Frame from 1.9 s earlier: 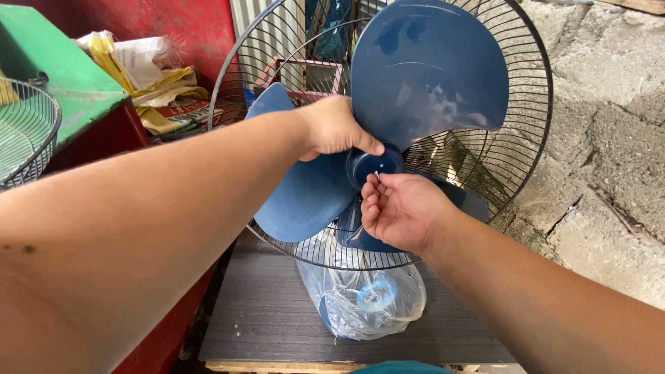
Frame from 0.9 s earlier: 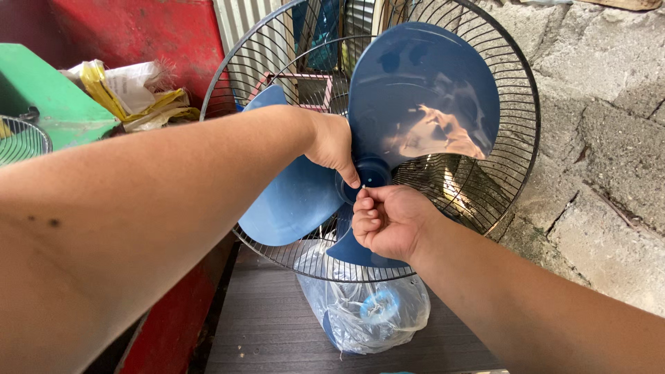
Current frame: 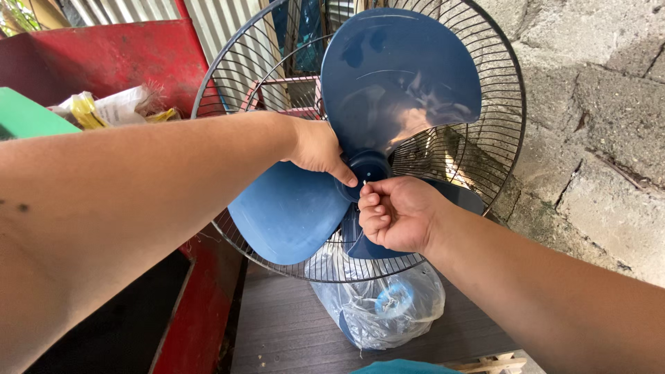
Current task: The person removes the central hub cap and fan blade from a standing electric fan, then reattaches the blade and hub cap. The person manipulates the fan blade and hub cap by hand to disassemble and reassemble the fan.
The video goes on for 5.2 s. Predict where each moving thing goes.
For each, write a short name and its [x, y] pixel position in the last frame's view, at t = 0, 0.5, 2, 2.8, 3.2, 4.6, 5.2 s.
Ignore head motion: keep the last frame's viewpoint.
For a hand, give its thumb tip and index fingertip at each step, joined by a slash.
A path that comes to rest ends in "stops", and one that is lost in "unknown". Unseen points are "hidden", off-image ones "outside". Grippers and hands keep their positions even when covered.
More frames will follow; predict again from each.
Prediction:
blue three-blade fan propeller: [366, 173] [367, 173] [366, 175] [362, 169] [360, 164] [355, 159] [354, 154]
small metal pin: [365, 184] [364, 184] [365, 183] [363, 177] [361, 173] [357, 170] [357, 162]
left hand: [354, 188]/[340, 159] [356, 186]/[330, 165] [354, 185]/[339, 164] [319, 152]/[298, 148] [340, 192]/[359, 213] [320, 164]/[349, 167] [351, 169]/[343, 166]
right hand: [368, 188]/[371, 191] [366, 188]/[368, 190] [363, 186]/[359, 202] [363, 180]/[360, 196] [362, 176]/[363, 194] [363, 169]/[368, 177] [360, 168]/[363, 174]

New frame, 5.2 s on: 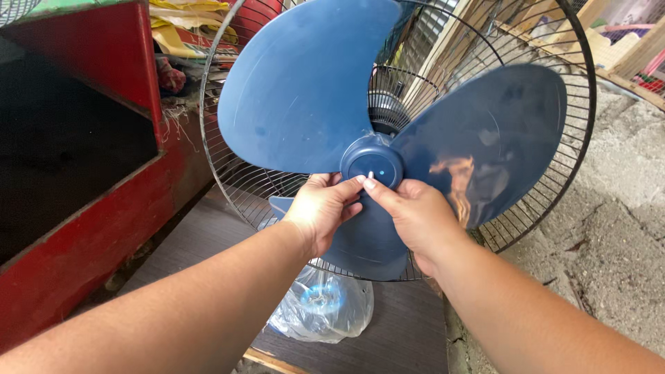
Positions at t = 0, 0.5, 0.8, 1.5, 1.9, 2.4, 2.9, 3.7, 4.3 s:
left hand: [360, 178]/[355, 171] [365, 175]/[358, 168] [365, 174]/[357, 166] [367, 164]/[355, 168] [364, 163]/[353, 171] [360, 155]/[352, 169] [369, 155]/[352, 166] [366, 148]/[355, 169] [367, 154]/[347, 168]
right hand: [370, 182]/[368, 190] [374, 181]/[362, 190] [375, 183]/[389, 204] [372, 174]/[363, 192] [376, 173]/[362, 182] stops

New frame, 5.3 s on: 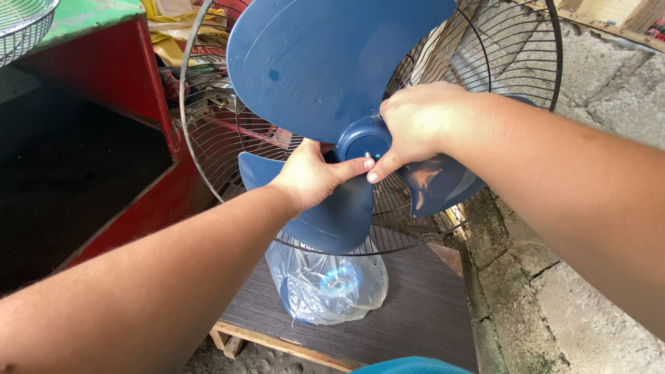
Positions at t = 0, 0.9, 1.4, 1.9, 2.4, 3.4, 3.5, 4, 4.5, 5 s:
left hand: [373, 164]/[345, 137] [375, 170]/[342, 139] [376, 171]/[346, 141] [374, 157]/[350, 141] [381, 173]/[346, 128] [379, 171]/[354, 150] [379, 170]/[355, 150] [377, 177]/[346, 144] [372, 169]/[346, 151] [371, 167]/[348, 153]
right hand: [379, 187]/[413, 142] [371, 169]/[404, 133] [370, 170]/[400, 124] [370, 171]/[404, 133] [374, 170]/[407, 143] [373, 168]/[414, 135] [372, 168]/[410, 134] [375, 171]/[412, 136] [371, 166]/[405, 127] [367, 167]/[405, 132]

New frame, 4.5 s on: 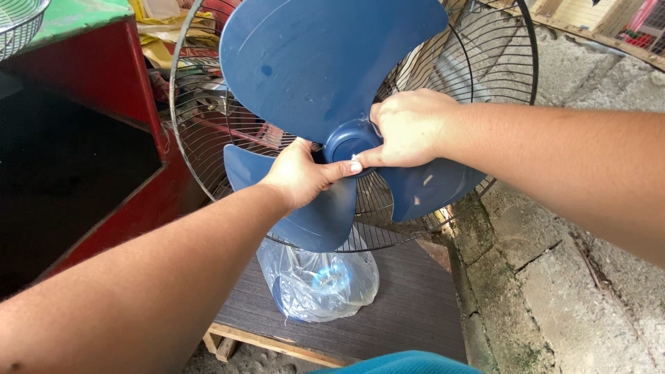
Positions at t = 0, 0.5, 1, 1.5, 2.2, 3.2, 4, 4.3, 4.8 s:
left hand: [360, 168]/[334, 152] [359, 166]/[336, 154] [360, 178]/[327, 149] [358, 162]/[330, 154] [357, 168]/[332, 154] [352, 168]/[328, 148] [359, 137]/[336, 157] [355, 121]/[343, 155] [355, 162]/[341, 160]
right hand: [359, 165]/[390, 128] [355, 166]/[390, 132] [374, 185]/[399, 130] [374, 171]/[398, 148] [364, 173]/[389, 148] [406, 117]/[424, 106] [470, 44]/[475, 35] [475, 45]/[469, 32] [480, 36]/[471, 30]

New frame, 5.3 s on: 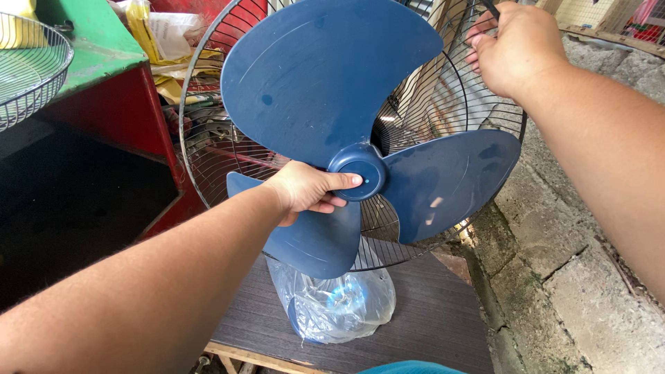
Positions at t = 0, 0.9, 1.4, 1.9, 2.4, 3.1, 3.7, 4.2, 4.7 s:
blue three-blade fan propeller: [357, 173] [364, 178] [361, 179] [364, 178] [362, 176] [365, 187] [369, 196] [367, 220] [373, 233]
left hand: [363, 182]/[349, 187] [326, 196]/[336, 172] [284, 126]/[281, 85] [248, 103]/[212, 51] [247, 87]/[239, 81] [240, 74]/[226, 78] [238, 79]/[228, 82] [191, 133]/[171, 130] [193, 188]/[190, 199]
right hand: [480, 40]/[476, 25] [371, 201]/[401, 166] [370, 196]/[385, 186] [370, 196]/[388, 185] [368, 187]/[388, 176] [378, 194]/[390, 184] [385, 209]/[393, 200] [379, 240]/[370, 212] [378, 253]/[378, 203]

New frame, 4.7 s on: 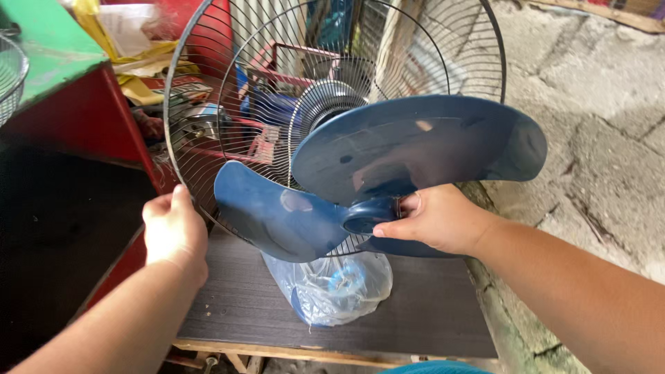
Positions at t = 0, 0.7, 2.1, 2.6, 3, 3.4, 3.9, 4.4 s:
blue three-blade fan propeller: [371, 213] [367, 207] [379, 245] [374, 240] [371, 245] [353, 251] [334, 260] [291, 292]
left hand: [180, 191]/[177, 204] [305, 198]/[346, 241] [371, 256]/[376, 261] [368, 248]/[373, 254] [360, 253]/[367, 256] [342, 258]/[355, 264] [323, 272]/[331, 268] [277, 321]/[290, 312]
right hand: [379, 232]/[371, 184] [375, 234]/[372, 182] [389, 242]/[384, 236] [385, 227]/[382, 227] [391, 197]/[384, 203] [418, 186]/[405, 197] [414, 181]/[413, 193] [369, 222]/[370, 195]

